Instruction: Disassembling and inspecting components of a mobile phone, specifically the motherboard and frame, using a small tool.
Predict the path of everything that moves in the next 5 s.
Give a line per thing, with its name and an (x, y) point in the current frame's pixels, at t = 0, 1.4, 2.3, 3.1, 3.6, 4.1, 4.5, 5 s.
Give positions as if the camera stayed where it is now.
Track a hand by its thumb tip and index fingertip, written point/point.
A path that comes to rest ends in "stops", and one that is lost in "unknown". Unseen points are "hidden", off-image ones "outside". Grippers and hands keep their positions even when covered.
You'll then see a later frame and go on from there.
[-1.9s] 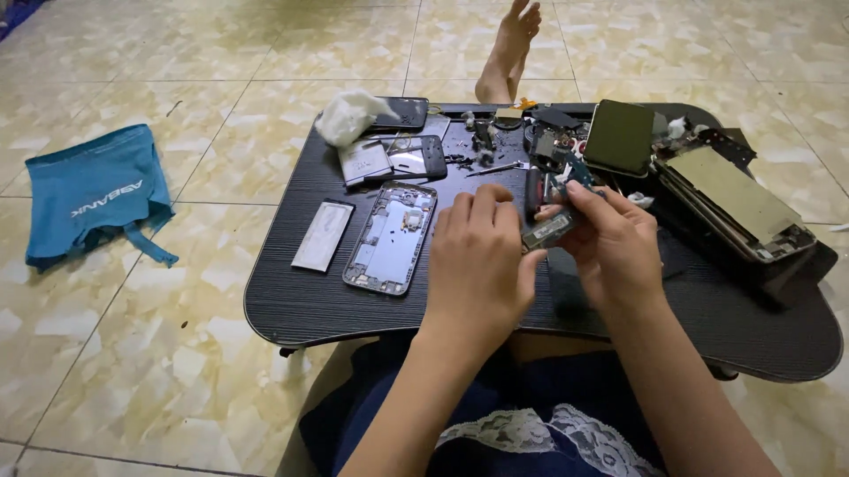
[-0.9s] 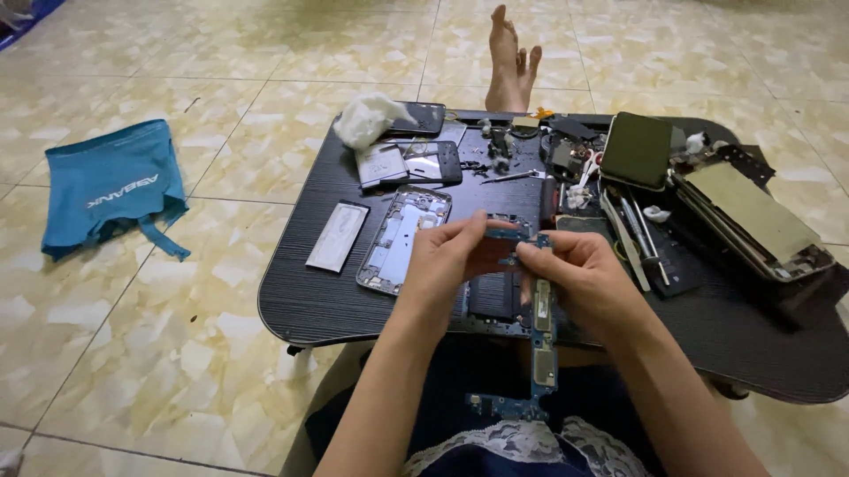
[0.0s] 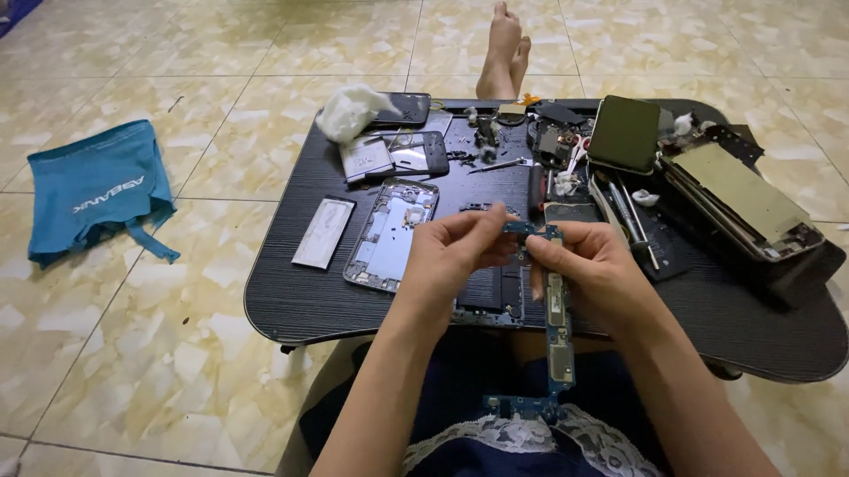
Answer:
blue phone motherboard: (556, 315) (518, 267) (509, 265) (482, 264) (475, 255) (480, 255) (478, 254) (473, 253)
silver precision screwdriver: (634, 223) (620, 212) (640, 186) (612, 225) (661, 219) (640, 218) (628, 226) hidden
metal tweezers: (606, 212) (606, 212) (606, 212) (606, 212) (606, 212) (606, 212) (606, 212) (584, 200)
left hand: (499, 211)/(510, 216) (517, 247)/(532, 258) (504, 247)/(522, 251) (491, 261)/(482, 242) (478, 256)/(487, 240) stops
right hand: (538, 241)/(534, 265) (630, 197)/(635, 196) (645, 194)/(655, 202) (661, 190)/(598, 200) (618, 197)/(617, 191) (623, 212)/(613, 196) (646, 205)/(617, 193) (600, 212)/(600, 196)

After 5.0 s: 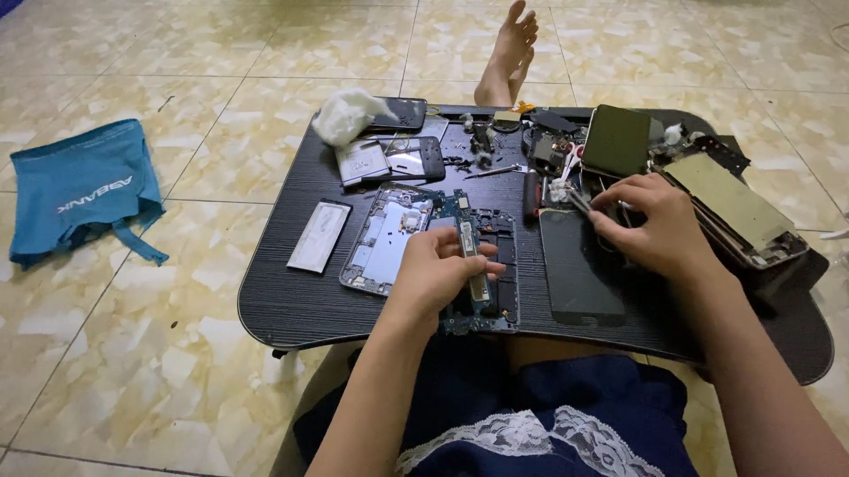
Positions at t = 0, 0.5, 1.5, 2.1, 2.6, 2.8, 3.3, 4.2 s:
blue phone motherboard: (472, 261) (474, 261) (476, 263) (479, 270) (494, 260) (495, 253) (482, 255) (489, 260)
dark ratchet wrench: (531, 175) (531, 175) (532, 167) (540, 144) (571, 214) (569, 228) (539, 251) (531, 255)
metal tweezers: (590, 213) (588, 207) (608, 222) stops
left hand: (479, 270)/(487, 248) (481, 270)/(487, 249) (489, 266)/(463, 229) (485, 265)/(460, 235) (503, 253)/(480, 228) (504, 246)/(482, 222) (493, 247)/(482, 223) (492, 255)/(485, 228)
right hand: (598, 222)/(597, 206) (590, 196)/(604, 192) (526, 178)/(552, 184) (553, 146)/(556, 178) (579, 222)/(560, 231) (562, 240)/(553, 229) (547, 266)/(534, 240) (540, 273)/(527, 245)

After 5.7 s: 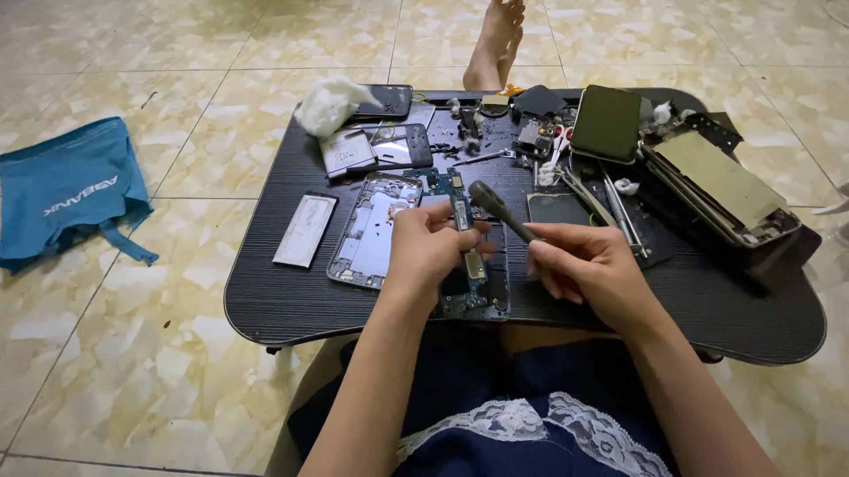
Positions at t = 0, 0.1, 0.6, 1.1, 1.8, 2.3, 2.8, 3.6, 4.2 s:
blue phone motherboard: (467, 241) (467, 242) (462, 238) (465, 240) (460, 246) (461, 244) (461, 241) (436, 222) (439, 223)
dark ratchet wrench: (523, 231) (519, 234) (518, 234) (517, 233) (511, 244) (511, 243) (512, 241) (505, 254) (507, 253)
left hand: (473, 238)/(464, 209) (472, 237)/(465, 207) (468, 231)/(459, 204) (469, 236)/(463, 207) (462, 241)/(457, 211) (464, 244)/(459, 210) (464, 241)/(459, 209) (440, 202)/(421, 193) (443, 205)/(423, 196)
right hand: (538, 247)/(522, 224) (534, 251)/(518, 227) (534, 252)/(520, 228) (533, 253)/(520, 226) (521, 270)/(512, 234) (519, 269)/(510, 233) (520, 267)/(513, 232) (521, 280)/(510, 248) (521, 279)/(508, 246)

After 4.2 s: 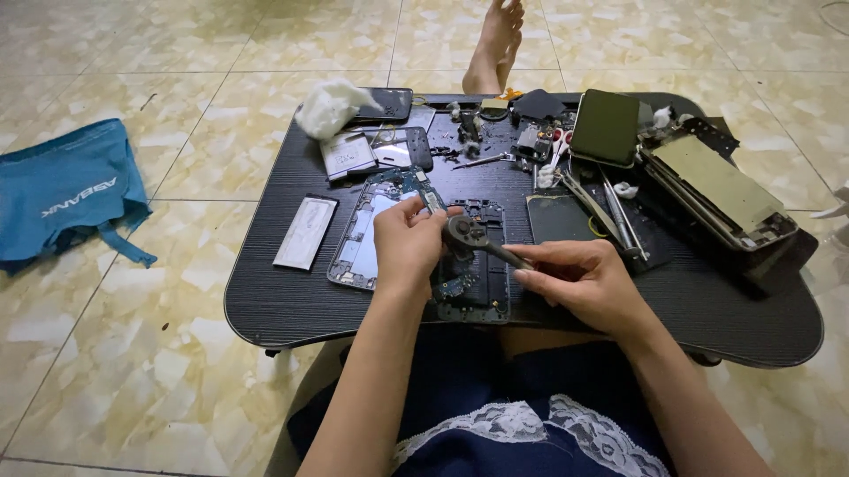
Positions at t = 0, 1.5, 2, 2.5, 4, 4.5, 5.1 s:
dark ratchet wrench: (508, 256) (511, 249) (511, 252) (512, 249) (527, 233) (510, 240) (513, 246)
right hand: (522, 282)/(509, 249) (532, 278)/(519, 242) (529, 277)/(514, 245) (528, 277)/(516, 246) (542, 257)/(533, 221) (526, 267)/(515, 234) (532, 273)/(519, 242)

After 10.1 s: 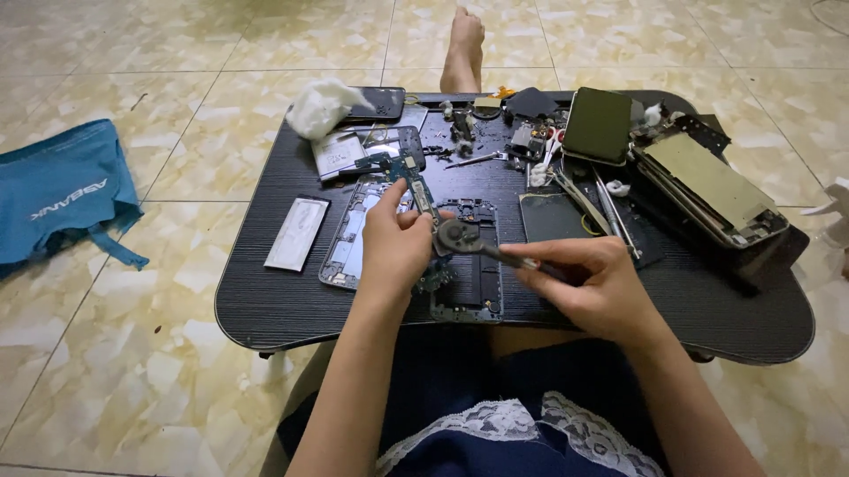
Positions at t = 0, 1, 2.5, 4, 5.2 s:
blue phone motherboard: (430, 216) (443, 213) (420, 191) (431, 218) (431, 219)
dark ratchet wrench: (504, 256) (515, 225) (513, 219) (492, 249) (498, 245)
left hand: (430, 218)/(406, 184) (434, 212)/(418, 180) (411, 185)/(432, 170) (405, 199)/(438, 182) (406, 196)/(440, 183)
right hand: (522, 279)/(509, 253) (534, 250)/(520, 222) (534, 242)/(517, 211) (511, 272)/(498, 239) (518, 271)/(507, 237)

